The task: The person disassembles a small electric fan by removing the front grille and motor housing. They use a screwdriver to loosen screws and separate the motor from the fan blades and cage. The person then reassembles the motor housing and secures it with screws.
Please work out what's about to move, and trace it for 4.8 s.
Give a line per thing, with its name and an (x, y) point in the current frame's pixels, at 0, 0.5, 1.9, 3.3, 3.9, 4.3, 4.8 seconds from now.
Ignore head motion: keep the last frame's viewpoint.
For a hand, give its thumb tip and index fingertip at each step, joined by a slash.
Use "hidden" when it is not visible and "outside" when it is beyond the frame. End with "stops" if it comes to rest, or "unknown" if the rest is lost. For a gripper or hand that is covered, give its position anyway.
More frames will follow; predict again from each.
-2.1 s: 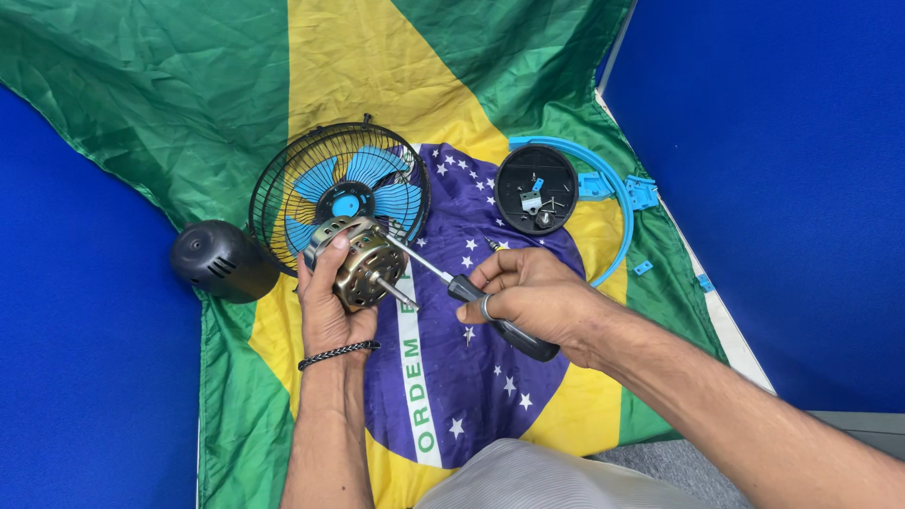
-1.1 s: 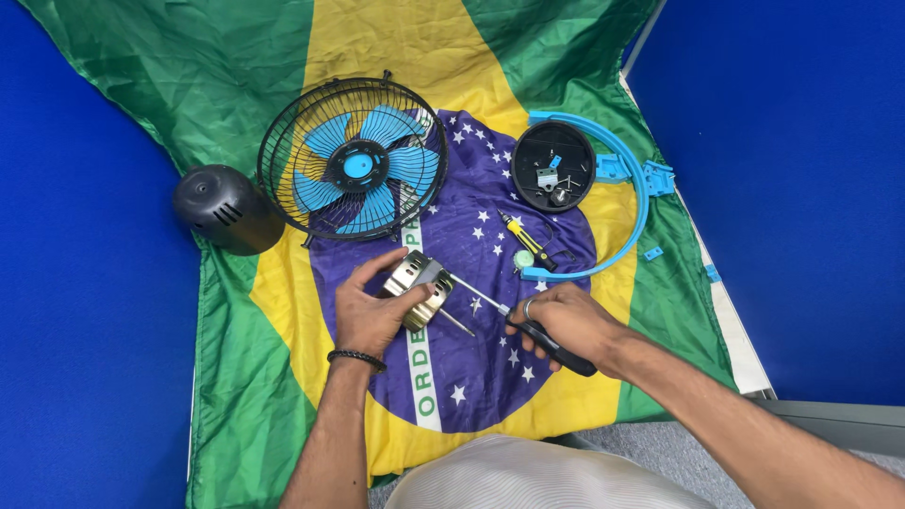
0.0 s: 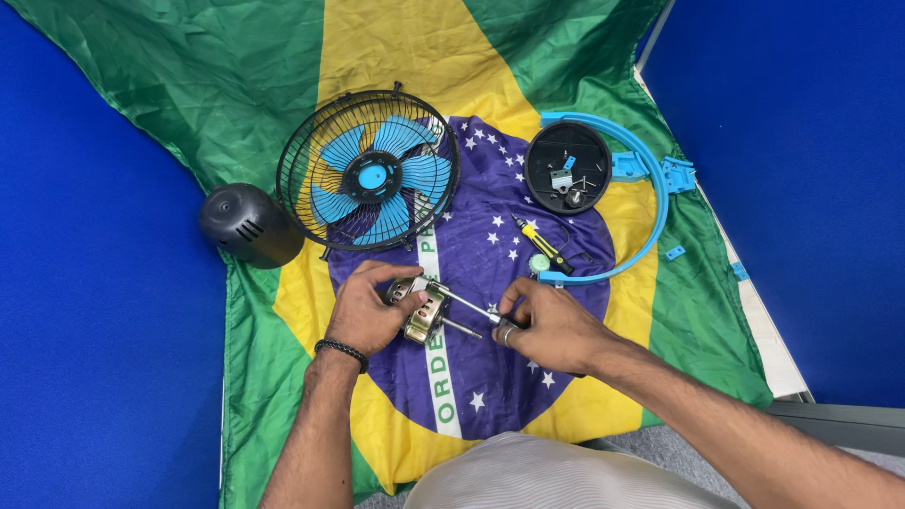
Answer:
left hand: (425, 299)/(419, 272) (424, 298)/(415, 272) (424, 299)/(417, 272) (414, 284)/(418, 277) stops
right hand: (502, 337)/(512, 319) (498, 346)/(499, 322) (511, 345)/(503, 317) (511, 332)/(501, 322) (515, 340)/(501, 311) (507, 336)/(502, 314) (508, 345)/(492, 315)

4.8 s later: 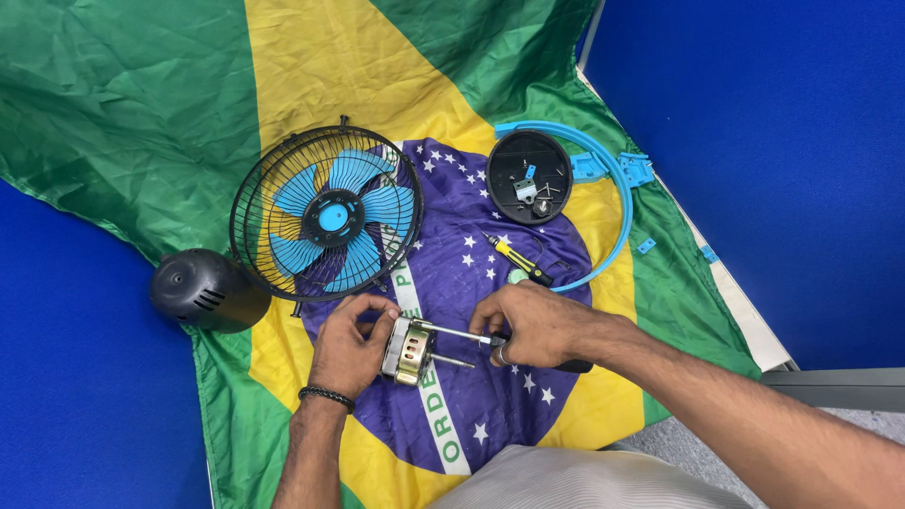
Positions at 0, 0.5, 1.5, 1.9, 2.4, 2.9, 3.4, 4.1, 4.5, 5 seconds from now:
metal fan motor: (406, 351) (410, 351) (421, 347) (425, 346) (430, 353) (438, 344) (434, 351) (407, 353) (390, 355) (390, 355)
black-handled screwdriver: (503, 344) (503, 339) (510, 336) (513, 337) (523, 336) (503, 336) (480, 335) (528, 338) (529, 340) (525, 324)
left hand: (392, 314)/(394, 313) (397, 310)/(390, 312) (400, 313)/(396, 309) (413, 317)/(409, 313) (421, 325)/(423, 320) (419, 324)/(415, 320) (419, 328)/(419, 320) (441, 321)/(442, 314) (449, 319)/(446, 314) (434, 311)/(433, 305)
right hand: (499, 366)/(478, 337) (499, 364)/(477, 336) (509, 361)/(488, 337) (512, 359)/(492, 338) (504, 344)/(503, 332) (473, 340)/(477, 335) (439, 341)/(455, 332) (493, 326)/(499, 329) (500, 323)/(507, 329) (514, 322)/(514, 309)

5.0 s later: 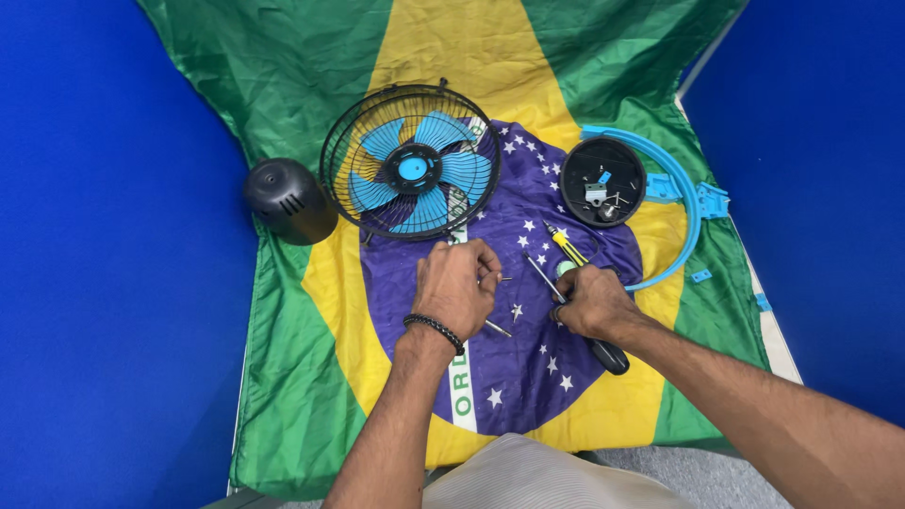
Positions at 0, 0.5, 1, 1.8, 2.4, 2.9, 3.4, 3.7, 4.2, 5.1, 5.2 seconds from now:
black-handled screwdriver: (577, 314) (587, 313) (599, 317) stops
long thin metal screw: (503, 279) (516, 274) hidden hidden hidden hidden hidden (556, 277) (577, 227) hidden hidden
left hand: (491, 278)/(492, 273) (494, 279)/(501, 273) (480, 271)/(486, 265) (494, 274)/(501, 268) (500, 270)/(507, 263) (529, 296)/(535, 290) (534, 296)/(538, 296) (536, 280)/(543, 279) (563, 231)/(567, 234) (593, 197)/(601, 187) (578, 198)/(595, 185)
right hand: (558, 315)/(560, 303) (564, 313)/(578, 291) (537, 322)/(527, 318) (523, 304)/(518, 282) (538, 287)/(541, 276) (552, 302)/(548, 294) (561, 295)/(562, 281) (574, 281)/(578, 270) (594, 241)/(602, 239) (620, 226)/(619, 213) (616, 226)/(613, 214)

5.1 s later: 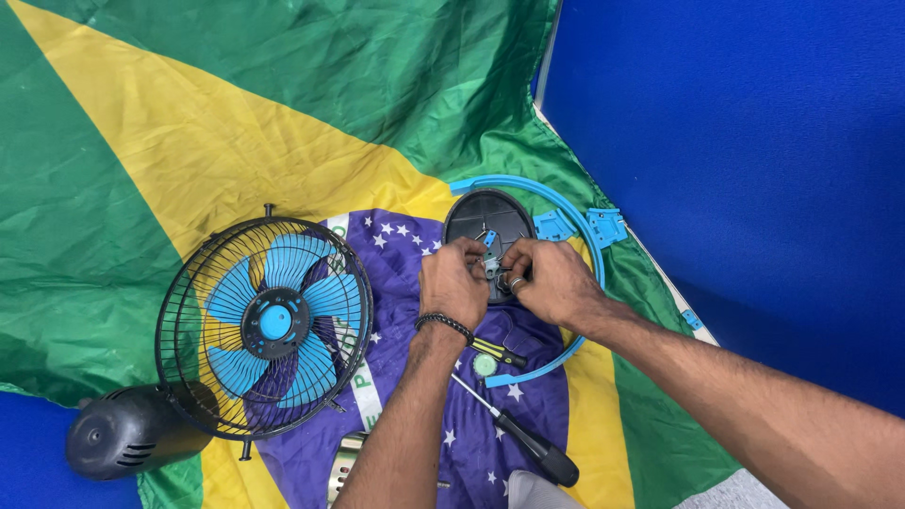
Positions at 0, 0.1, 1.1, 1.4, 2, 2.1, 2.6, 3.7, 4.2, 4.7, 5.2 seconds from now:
metal fan motor: (349, 469) (349, 469) (349, 469) (349, 469) (381, 480) (381, 475) (378, 468) (368, 465) (351, 476) (336, 488) (326, 494)
black-handled screwdriver: (518, 431) (518, 431) (518, 431) (518, 431) (518, 431) (518, 431) (518, 431) (527, 440) (510, 472) outside outside
left hand: (476, 265)/(479, 248) (461, 274)/(472, 251) (386, 396)/(349, 363) (377, 409)/(314, 367) (397, 408)/(287, 412) (398, 411)/(295, 413) (407, 410)/(334, 432) (323, 402)/(363, 375) (311, 397)/(340, 385) (304, 405)/(318, 391) (291, 415)/(301, 390)
right hand: (516, 282)/(510, 266) (512, 287)/(505, 272) (551, 372)/(523, 335) (551, 367)/(521, 328) (529, 374)/(525, 335) (534, 375)/(528, 335) (534, 373)/(526, 334) (525, 417)/(541, 389) (498, 427)/(516, 413) (472, 498)/outside (440, 489)/outside

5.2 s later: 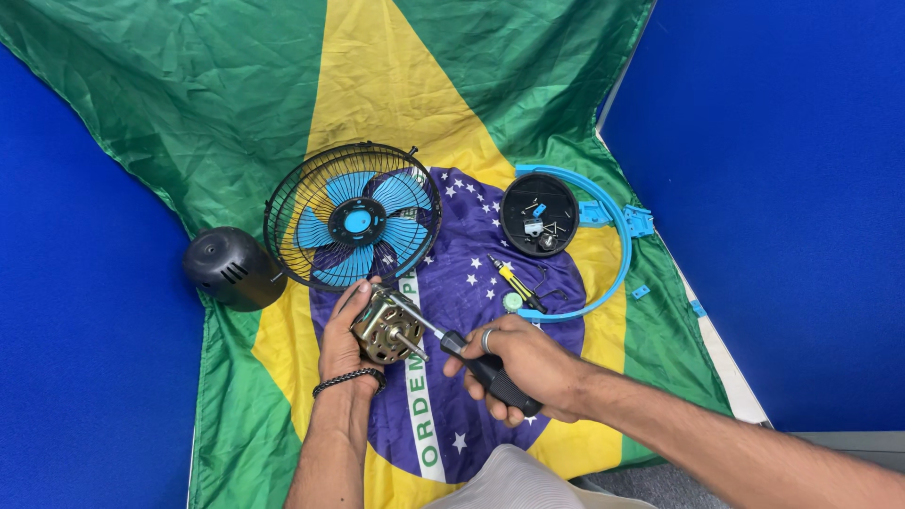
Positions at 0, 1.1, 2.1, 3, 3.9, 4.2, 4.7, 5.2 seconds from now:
metal fan motor: (386, 327) (403, 327) (404, 328) (394, 338) (391, 340) stops
black-handled screwdriver: (468, 355) (482, 351) (493, 346) (485, 349) (481, 353) (479, 350) (479, 350) (473, 363)
left hand: (363, 285)/(368, 279) (391, 288)/(382, 279) (394, 287)/(385, 276) (387, 296)/(377, 285) (383, 301)/(372, 293) stops
right hand: (473, 345)/(455, 374) (479, 342)/(477, 370) (488, 334)/(492, 362) (479, 364)/(491, 353) (489, 341)/(482, 368) (464, 355)/(475, 348) (477, 358)/(481, 345) (468, 363)/(472, 360)

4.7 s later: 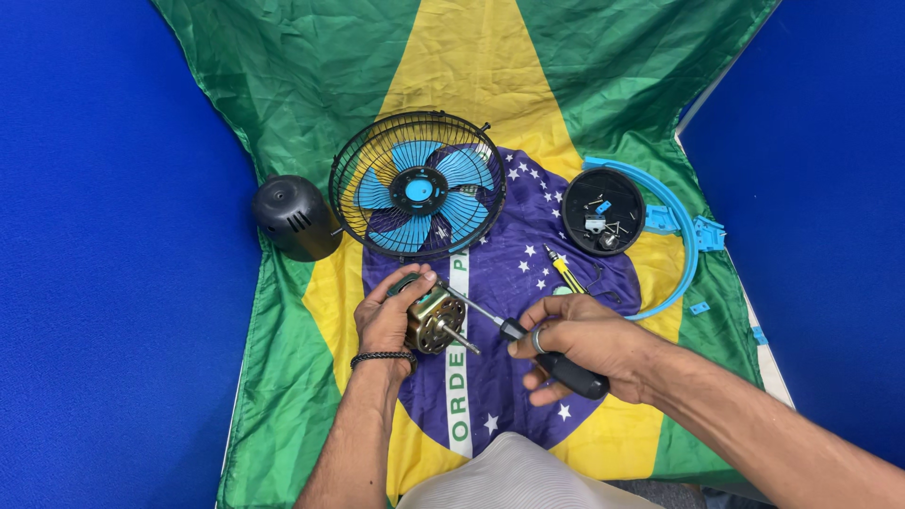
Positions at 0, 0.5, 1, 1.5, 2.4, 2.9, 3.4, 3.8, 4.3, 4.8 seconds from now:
metal fan motor: (433, 317) (433, 319) (424, 321) (429, 324) (417, 326) (421, 329) stops
black-handled screwdriver: (527, 341) (521, 353) (511, 352) (520, 354) (512, 356) (503, 364) (506, 359) (508, 361) (504, 362) (502, 367)
left hand: (430, 277)/(419, 266) (432, 279)/(421, 268) (422, 281)/(412, 272) (422, 288)/(414, 275) (418, 297)/(416, 289) stops
right hand: (523, 348)/(528, 336) (515, 351)/(518, 349) (510, 334)/(500, 344) (508, 330)/(501, 356) (503, 368)/(496, 349) (500, 376)/(491, 355) (501, 339)/(485, 352) (489, 376)/(486, 363) (492, 344)/(477, 358) (485, 386)/(487, 369)

